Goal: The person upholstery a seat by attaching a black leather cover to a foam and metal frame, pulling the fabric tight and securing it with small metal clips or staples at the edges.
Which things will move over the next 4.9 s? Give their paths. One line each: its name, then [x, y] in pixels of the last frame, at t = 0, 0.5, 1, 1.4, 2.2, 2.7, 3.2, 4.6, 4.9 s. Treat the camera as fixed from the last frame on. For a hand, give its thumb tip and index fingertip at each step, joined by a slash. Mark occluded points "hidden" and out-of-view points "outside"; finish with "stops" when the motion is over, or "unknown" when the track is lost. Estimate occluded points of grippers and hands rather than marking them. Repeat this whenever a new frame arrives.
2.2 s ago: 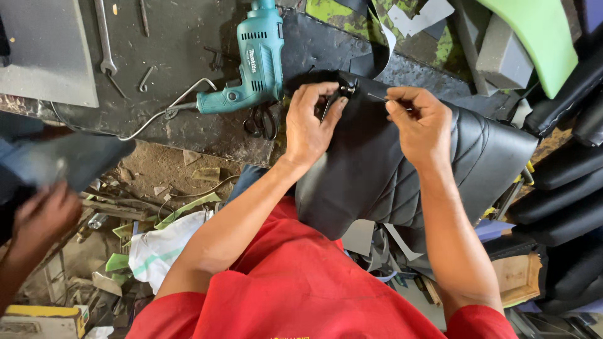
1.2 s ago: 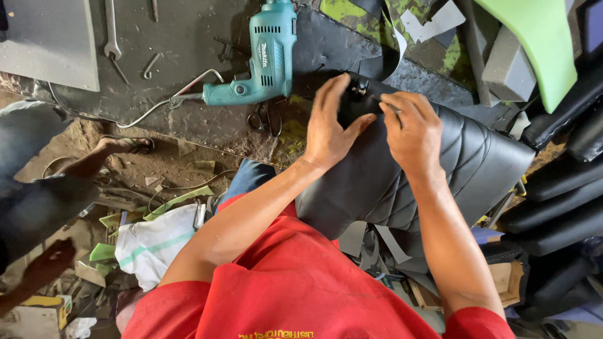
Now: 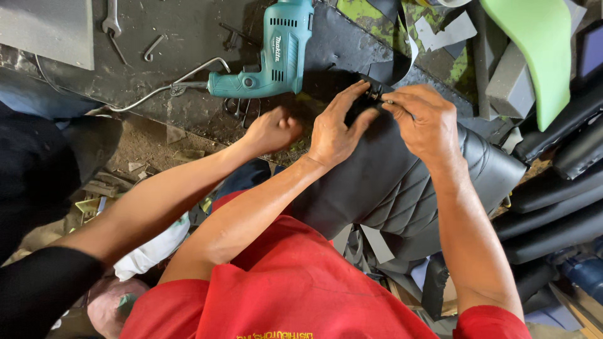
small dark hex key: [388, 102] [389, 98] [389, 95] [396, 99] [389, 113] [391, 95] [389, 86] [387, 109] [381, 124]
left hand: [375, 111]/[369, 85] [362, 90]/[363, 87] [363, 90]/[364, 89] [380, 106]/[364, 76] [377, 106]/[368, 75] [373, 104]/[363, 89] stops
right hand: [385, 99]/[386, 95] [391, 103]/[387, 106] [384, 95]/[389, 92] [389, 97]/[388, 92] [388, 105]/[387, 105] [394, 87]/[403, 92] [386, 74]/[392, 77] [387, 107]/[393, 113] [380, 111]/[380, 116]

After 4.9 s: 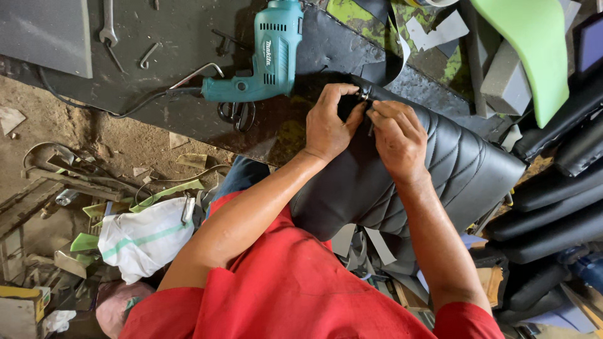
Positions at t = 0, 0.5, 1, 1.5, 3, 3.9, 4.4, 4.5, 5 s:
black quilted leather seat: [402, 163] [404, 164] [404, 164] [406, 168] [411, 171] [409, 167] [411, 168] [410, 168] [404, 167]
small dark hex key: [371, 124] [370, 124] [373, 122] [377, 89] [384, 47] stops
right hand: [371, 111]/[371, 117] [369, 110]/[370, 119] [375, 111]/[375, 118] [372, 78]/[387, 86] [397, 73]/[401, 93] [365, 93]/[367, 79] [369, 83]/[366, 77] [367, 92]/[363, 74] [374, 92]/[358, 84]

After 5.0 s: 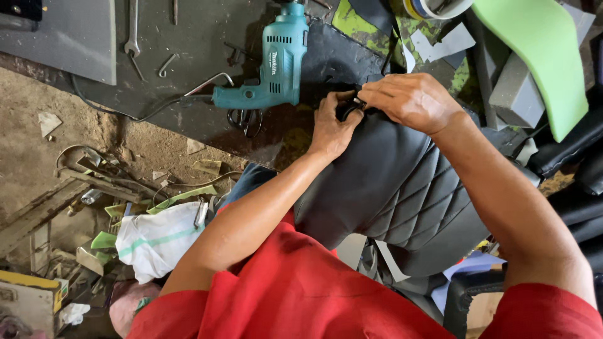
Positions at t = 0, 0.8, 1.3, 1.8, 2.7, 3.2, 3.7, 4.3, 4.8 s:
black quilted leather seat: [407, 177] [401, 174] [408, 170] [410, 174] [407, 176] [413, 172] [366, 137] [325, 97] [388, 161]
left hand: [363, 110]/[353, 93] [361, 116]/[352, 95] [362, 113]/[359, 93] [360, 102]/[360, 99] [365, 118]/[350, 103] [361, 104]/[355, 99] [273, 51]/[275, 72] [216, 24]/[214, 27] [362, 87]/[364, 82]
right hand: [375, 103]/[361, 95] [370, 109]/[358, 100] [367, 107]/[371, 103] [366, 105]/[370, 99] [376, 108]/[361, 96] [370, 105]/[373, 97] [286, 69]/[285, 63] [226, 24]/[224, 18] [377, 84]/[376, 75]

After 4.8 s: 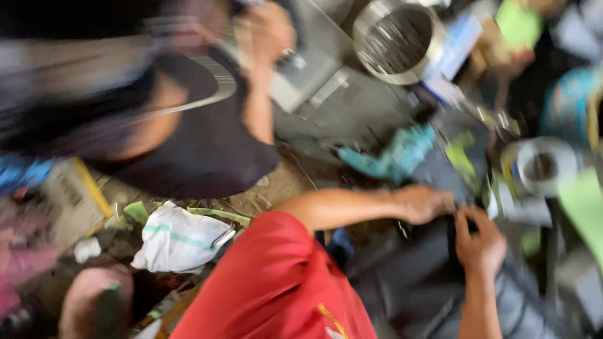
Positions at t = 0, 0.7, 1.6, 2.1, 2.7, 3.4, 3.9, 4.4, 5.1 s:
black quilted leather seat: [443, 282] [446, 309] [466, 322] [471, 323] [471, 318] [451, 334] outside [460, 331] [453, 317]
small silver bolt: hidden hidden hidden hidden hidden [501, 118] [456, 316] hidden hidden
left hand: [450, 211]/[450, 209] [463, 209]/[449, 217] [370, 53]/[374, 54] [406, 30]/[409, 22] [392, 47]/[396, 46] [502, 124]/[506, 120] [440, 302]/[451, 309] [417, 243]/[390, 231] [414, 219]/[400, 222]
right hand: [462, 215]/[463, 209] [467, 240]/[476, 229] [473, 276]/[486, 269] [477, 277]/[490, 271] [479, 274]/[492, 269] [480, 286]/[493, 279] [458, 306]/[462, 294] outside outside

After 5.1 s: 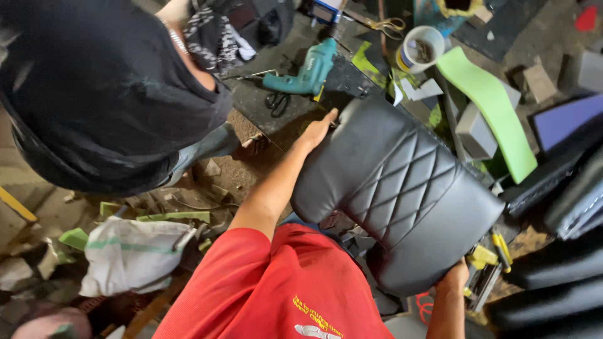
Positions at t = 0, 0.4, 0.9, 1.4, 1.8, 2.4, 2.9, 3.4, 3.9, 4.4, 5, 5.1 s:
black quilted leather seat: [398, 193] [388, 200] [350, 182] [394, 182] [384, 176] [371, 170] [363, 169] [364, 165] [364, 166] [364, 168] [386, 164] [386, 164]
small silver bolt: hidden hidden hidden hidden [477, 190] [461, 185] [472, 178] [463, 176] [465, 177] [469, 178] [473, 175] [473, 175]
left hand: [337, 110]/[333, 128] [299, 145]/[305, 145] [248, 156]/[240, 162] [473, 171]/[444, 133] [460, 174]/[436, 130] [452, 177]/[442, 133] [451, 175]/[446, 132] [451, 175]/[445, 134] [453, 176]/[446, 138] [451, 176]/[442, 133] [457, 133]/[459, 116] [440, 116]/[449, 105]
right hand: [453, 230]/[448, 232] [470, 239]/[471, 248] [461, 202]/[452, 207] [478, 210]/[472, 204] [466, 193]/[474, 185] [450, 190]/[457, 181] [464, 186]/[470, 190] [458, 190]/[457, 180] [459, 186]/[460, 185] [462, 182]/[472, 179] [474, 191]/[482, 189] [487, 189]/[490, 191]

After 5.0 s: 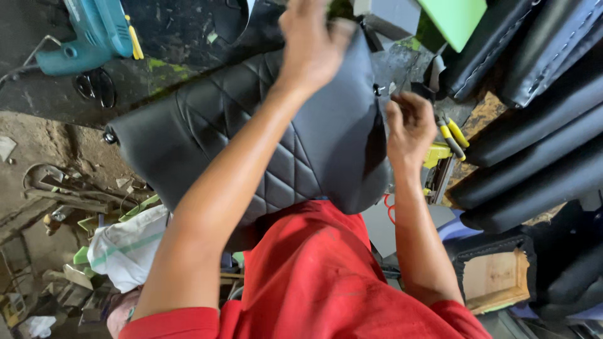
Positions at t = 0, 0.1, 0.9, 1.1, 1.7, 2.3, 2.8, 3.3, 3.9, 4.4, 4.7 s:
black quilted leather seat: [256, 137] [256, 137] [258, 143] [254, 139] [243, 131] [237, 130] [238, 128] [248, 121] [254, 132] [256, 136] [261, 137]
small silver bolt: hidden hidden [395, 56] [390, 49] [367, 32] [368, 26] [364, 29] [365, 31] [364, 32] [364, 43] [359, 41]
left hand: [346, 25]/outside [300, 21]/outside [369, 36]/[340, 33] [361, 33]/[339, 26] [359, 31]/[343, 26] [348, 23]/[342, 29] [349, 13]/[340, 25] [352, 14]/[340, 25] [355, 18]/[341, 25] [357, 32]/[339, 35] [348, 32]/[336, 35]
right hand: [392, 103]/[402, 96] [402, 103]/[408, 102] [384, 55]/[390, 52] [382, 45]/[386, 39] [367, 40]/[376, 35] [366, 29]/[371, 31] [359, 31]/[375, 27] [360, 32]/[375, 31] [358, 35]/[373, 32] [359, 47]/[374, 42] [356, 39]/[371, 38]

